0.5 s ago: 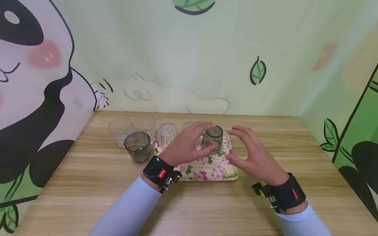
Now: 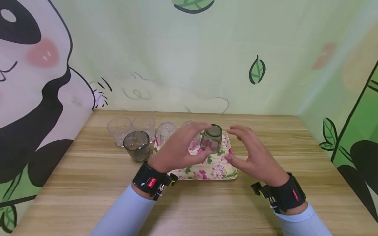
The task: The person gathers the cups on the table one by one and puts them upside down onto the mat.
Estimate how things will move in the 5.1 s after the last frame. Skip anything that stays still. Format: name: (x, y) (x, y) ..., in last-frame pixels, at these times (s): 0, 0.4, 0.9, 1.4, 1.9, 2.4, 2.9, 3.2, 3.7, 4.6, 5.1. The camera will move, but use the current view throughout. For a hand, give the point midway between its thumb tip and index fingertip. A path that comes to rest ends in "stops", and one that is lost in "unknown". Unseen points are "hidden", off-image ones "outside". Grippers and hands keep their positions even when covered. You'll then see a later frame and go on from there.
left hand: (207, 138) (205, 140) (206, 142) (206, 143) (201, 139) (195, 131) (182, 128) (175, 129) (163, 132) (150, 137) (148, 138)

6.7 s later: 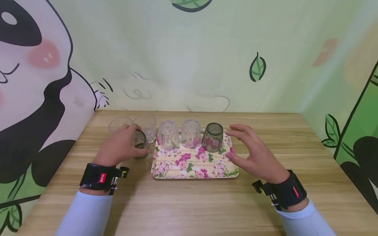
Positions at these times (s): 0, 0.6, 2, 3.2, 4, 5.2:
smoky gray glass cup: (138, 142) (146, 131) (185, 135) (203, 150) (205, 155) (212, 151)
left hand: (146, 139) (148, 128) (181, 135) (195, 147) (199, 152) (195, 144)
right hand: (222, 142) (222, 142) (222, 142) (218, 146) (213, 153) (217, 150)

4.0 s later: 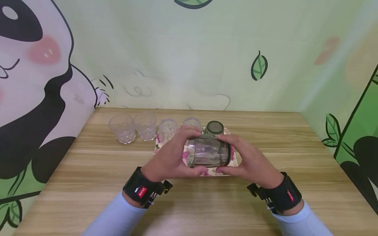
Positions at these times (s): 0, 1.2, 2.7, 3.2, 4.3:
smoky gray glass cup: (209, 151) (214, 149) (221, 153) (218, 155) (216, 156)
left hand: (200, 150) (196, 142) (190, 137) stops
right hand: (214, 152) (218, 148) (216, 144) (213, 145) (212, 145)

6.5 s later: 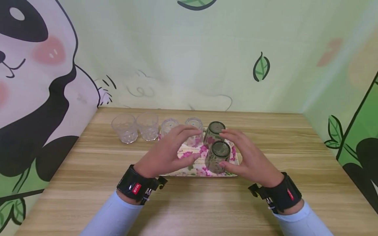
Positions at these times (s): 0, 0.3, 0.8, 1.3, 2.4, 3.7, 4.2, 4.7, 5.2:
left hand: (197, 142) (193, 137) (181, 126) (176, 124) (163, 121) (159, 122) stops

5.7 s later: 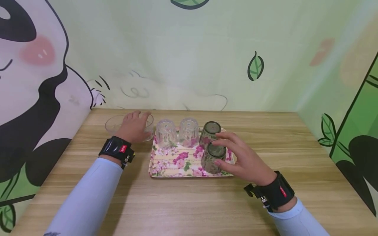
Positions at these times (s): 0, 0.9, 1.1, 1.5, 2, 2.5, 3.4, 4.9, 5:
clear glass cup: (145, 127) (145, 127) (145, 127) (145, 127) (143, 124) (142, 121) (144, 117) (173, 129) (177, 131)
left hand: (151, 122) (151, 126) (152, 126) (151, 128) (149, 124) (147, 121) (144, 115) (171, 128) (173, 130)

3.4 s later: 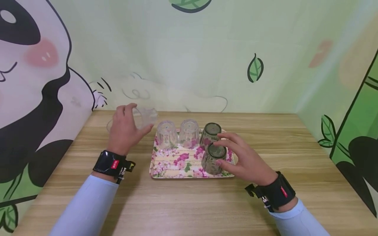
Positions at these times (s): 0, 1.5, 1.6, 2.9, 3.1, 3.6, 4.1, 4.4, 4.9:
clear glass cup: (145, 118) (174, 130) (178, 131) (193, 146) (196, 148) (200, 152) (203, 155) stops
left hand: (146, 116) (172, 129) (174, 131) (187, 145) (189, 148) (192, 150) stops

